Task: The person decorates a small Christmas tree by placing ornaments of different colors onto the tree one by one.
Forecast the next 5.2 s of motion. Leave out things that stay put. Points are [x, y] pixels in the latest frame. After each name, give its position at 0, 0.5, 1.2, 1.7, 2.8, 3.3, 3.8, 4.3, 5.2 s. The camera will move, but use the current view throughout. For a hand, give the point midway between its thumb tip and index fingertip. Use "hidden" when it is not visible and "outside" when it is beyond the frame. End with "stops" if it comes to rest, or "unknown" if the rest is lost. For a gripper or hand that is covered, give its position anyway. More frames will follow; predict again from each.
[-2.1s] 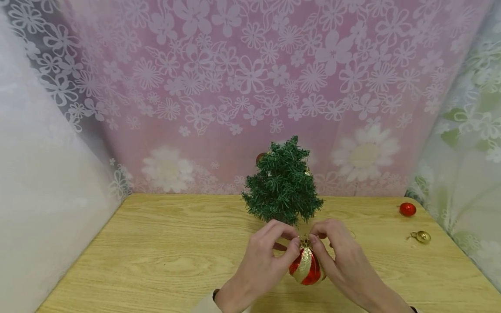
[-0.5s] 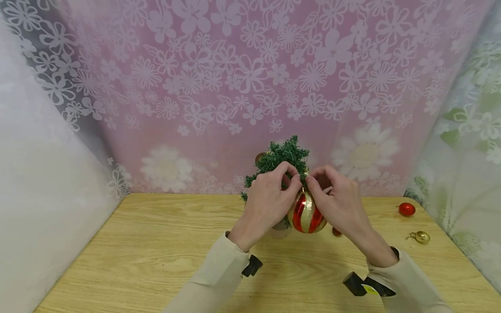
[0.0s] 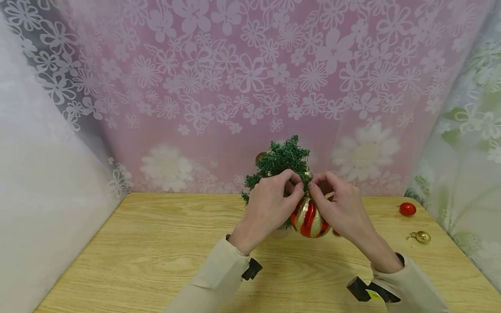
large red and gold striped ornament: [311, 217] [315, 214] [330, 184] stops
small shiny gold ball ornament: [423, 237] [423, 237] hidden hidden [423, 238] [418, 233] [403, 224] [393, 223] [381, 228]
left hand: [307, 186] [296, 185] [260, 189] [261, 189] [271, 206] [278, 212] [283, 215] stops
right hand: [314, 186] [315, 187] [362, 195] [399, 207] [418, 239] [408, 232] [396, 224] [388, 226] [377, 231]

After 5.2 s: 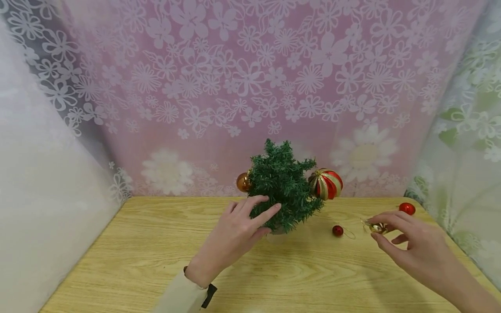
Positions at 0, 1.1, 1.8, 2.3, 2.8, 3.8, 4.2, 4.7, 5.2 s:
small shiny gold ball ornament: [378, 228] [340, 243] [323, 248] [321, 250] [329, 253] [331, 259] [310, 259] [300, 258] [293, 227]
left hand: [280, 219] [295, 236] [311, 250] [314, 262] [304, 255] [305, 252] [306, 254] [300, 244] [291, 211]
right hand: [374, 231] [340, 248] [328, 259] [326, 263] [328, 258] [320, 256] [319, 253] [314, 248] [305, 212]

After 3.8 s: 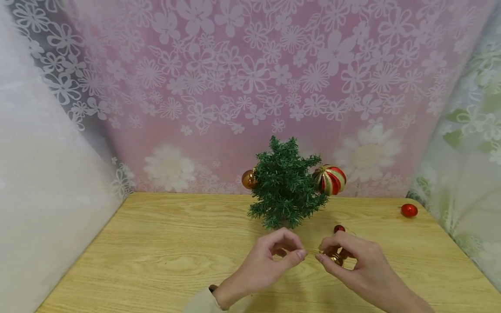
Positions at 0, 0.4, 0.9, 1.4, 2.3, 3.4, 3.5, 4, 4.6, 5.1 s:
small shiny gold ball ornament: [335, 258] [313, 258] [304, 256] [298, 225] [292, 183] stops
left hand: [309, 250] [309, 252] [303, 242] [295, 210] [289, 165] [286, 172] [280, 172] [266, 163] [271, 164] [270, 168]
right hand: [324, 255] [323, 252] [318, 247] [309, 211] [301, 168] [309, 174] [317, 175] [366, 177] [394, 191] [400, 199]

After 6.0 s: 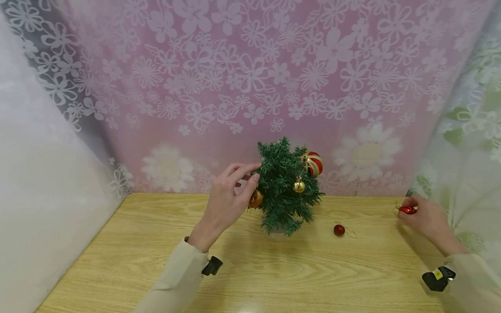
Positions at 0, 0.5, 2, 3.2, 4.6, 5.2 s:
bright red ball ornament: [408, 210] [397, 206] [344, 215] [321, 241] [310, 261] [295, 258]
left hand: [266, 171] [273, 179] [271, 180] [301, 240] [301, 249] [295, 240]
right hand: [405, 212] [392, 204] [345, 224] [321, 249] [312, 248] [310, 241]

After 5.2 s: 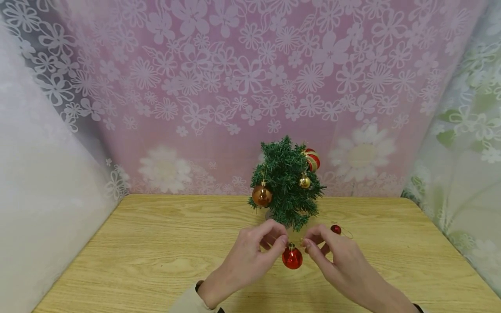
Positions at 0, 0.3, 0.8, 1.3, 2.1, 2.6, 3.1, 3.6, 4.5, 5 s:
bright red ball ornament: [292, 257] [294, 253] [293, 239] [298, 225] [297, 228] [304, 226] stops
left hand: [293, 239] [293, 234] [291, 219] [293, 202] [294, 204] [263, 187] [258, 173] [261, 175] [266, 189] [282, 202]
right hand: [307, 240] [308, 235] [307, 223] [306, 205] [305, 208] [332, 210] [344, 220] [337, 230] [338, 234] [342, 236]

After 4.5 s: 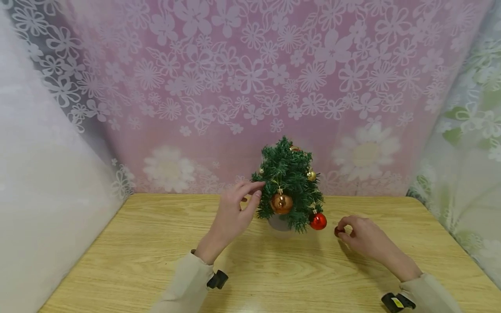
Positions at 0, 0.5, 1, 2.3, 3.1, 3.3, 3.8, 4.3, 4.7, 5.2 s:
small dark red ball ornament: [340, 231] [342, 234] [345, 235] [345, 234] [343, 236] [341, 237] [334, 239] [323, 245] [319, 248] [318, 250]
left hand: [269, 188] [284, 201] [303, 206] [312, 201] [298, 225] [296, 230] [297, 237] [306, 249] [307, 252] [308, 256]
right hand: [341, 233] [345, 235] [346, 239] [346, 237] [344, 238] [342, 240] [335, 245] [326, 251] [321, 253] [319, 255]

